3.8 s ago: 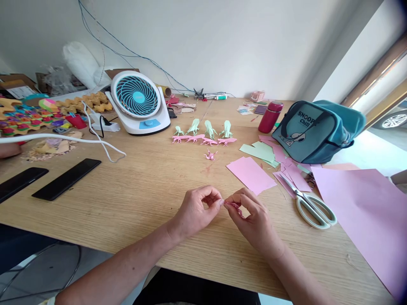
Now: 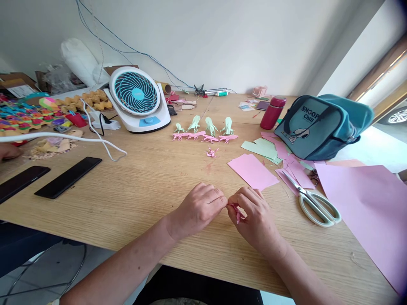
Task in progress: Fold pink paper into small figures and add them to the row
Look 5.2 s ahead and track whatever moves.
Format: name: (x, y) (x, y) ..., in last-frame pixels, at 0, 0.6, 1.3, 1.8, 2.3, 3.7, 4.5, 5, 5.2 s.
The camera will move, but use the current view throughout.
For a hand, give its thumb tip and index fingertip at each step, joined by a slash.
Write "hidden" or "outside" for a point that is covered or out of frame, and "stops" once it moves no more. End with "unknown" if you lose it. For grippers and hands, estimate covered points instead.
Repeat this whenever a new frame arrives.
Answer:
pink folded paper figure: (237, 212) (238, 208) (236, 205) (237, 209) (235, 208) (233, 198) (226, 204) (227, 207) (227, 202)
left hand: (224, 203)/(225, 206) (221, 196)/(223, 205) (231, 207)/(235, 211) (229, 210)/(233, 214) (233, 211)/(232, 212) (232, 202)/(230, 204) (227, 200)/(224, 207) (227, 207)/(219, 209) (229, 201)/(225, 203)
right hand: (233, 204)/(231, 210) (230, 205)/(229, 211) (229, 203)/(227, 206) (230, 206)/(227, 212) (226, 209)/(224, 207) (232, 199)/(233, 204) (225, 202)/(228, 212) (227, 207)/(229, 217) (224, 201)/(228, 210)

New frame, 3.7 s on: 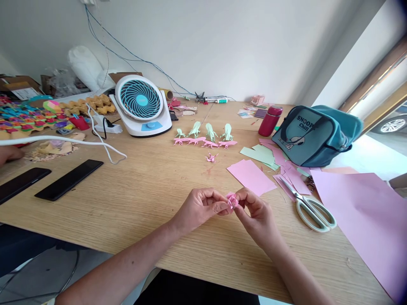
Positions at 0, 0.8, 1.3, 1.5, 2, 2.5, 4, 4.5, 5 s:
pink folded paper figure: (232, 202) (226, 208) (227, 211) (226, 206) (225, 205) (226, 202) (229, 199) (229, 208) (228, 212)
left hand: (231, 206)/(230, 208) (226, 204)/(224, 211) (227, 210)/(219, 212) (229, 205)/(224, 207) (229, 203)/(221, 208) (230, 199)/(222, 205) (227, 196)/(230, 199) (226, 204)/(231, 195) (226, 212)/(226, 211)
right hand: (232, 203)/(233, 208) (225, 206)/(228, 216) (227, 211)/(229, 221) (224, 205)/(227, 214) (225, 208)/(225, 213) (224, 204)/(225, 209) (230, 198)/(229, 205) (227, 207)/(227, 217) (227, 214)/(228, 218)

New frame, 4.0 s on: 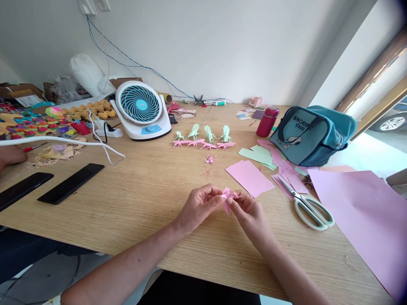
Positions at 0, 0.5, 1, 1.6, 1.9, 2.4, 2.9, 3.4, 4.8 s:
pink folded paper figure: (227, 199) (226, 207) (226, 211) (226, 210) (226, 208) (226, 209) (223, 207) (223, 205) (220, 208)
left hand: (225, 196)/(228, 199) (224, 204)/(228, 194) (223, 211)/(223, 210) (221, 207)/(220, 207) (223, 205)/(219, 203) (223, 206)/(218, 207) (225, 203)/(215, 206) (220, 200)/(215, 210) (220, 202)/(216, 211)
right hand: (228, 198)/(227, 204) (224, 207)/(225, 216) (224, 213)/(225, 217) (224, 208)/(227, 215) (224, 207)/(227, 215) (225, 207)/(226, 215) (223, 207)/(227, 213) (223, 205)/(226, 211) (225, 208)/(224, 213)

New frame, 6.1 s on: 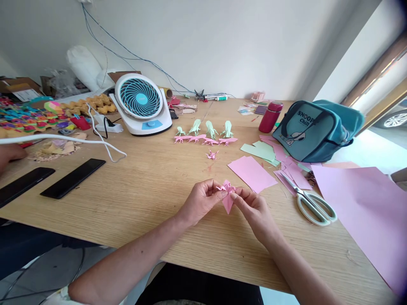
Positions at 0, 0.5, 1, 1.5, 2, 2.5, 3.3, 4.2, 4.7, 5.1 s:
pink folded paper figure: (227, 195) (220, 191) (224, 201) (227, 214) (227, 213) (228, 209) (224, 239) (224, 204) stops
left hand: (231, 192)/(226, 194) (223, 184)/(217, 192) (227, 196)/(221, 198) (230, 212)/(226, 213) (224, 225)/(229, 224) (222, 221)/(226, 222) (216, 297)/(223, 256) (223, 213)/(222, 214) (223, 215)/(224, 218) (223, 214)/(226, 217)
right hand: (231, 192)/(228, 201) (229, 204)/(225, 202) (233, 212)/(226, 208) (237, 228)/(222, 223) (234, 228)/(226, 227) (232, 225)/(228, 228) (227, 286)/(222, 261) (230, 216)/(226, 221) stops

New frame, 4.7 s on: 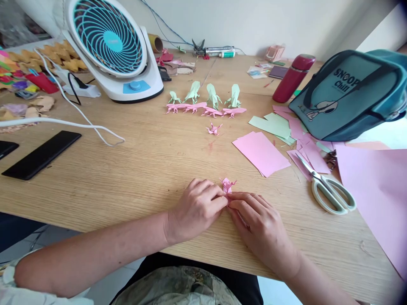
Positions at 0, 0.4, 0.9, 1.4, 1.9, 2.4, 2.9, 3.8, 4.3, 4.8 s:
left hand: (225, 204)/(225, 205) (225, 201)/(228, 205) (224, 201)/(224, 204) (223, 200)/(224, 204) (218, 211)/(232, 204) (218, 215)/(232, 205) (219, 214)/(228, 206) (218, 220)/(227, 206) (218, 220)/(231, 206) (220, 215)/(235, 206)
right hand: (233, 208)/(227, 210) (233, 205)/(228, 207) (242, 217)/(228, 211) (244, 223)/(227, 204) (245, 221)/(227, 203) (243, 221)/(226, 202) (247, 221)/(228, 201) (245, 227)/(226, 206) (249, 227)/(224, 205) (247, 203)/(237, 202)

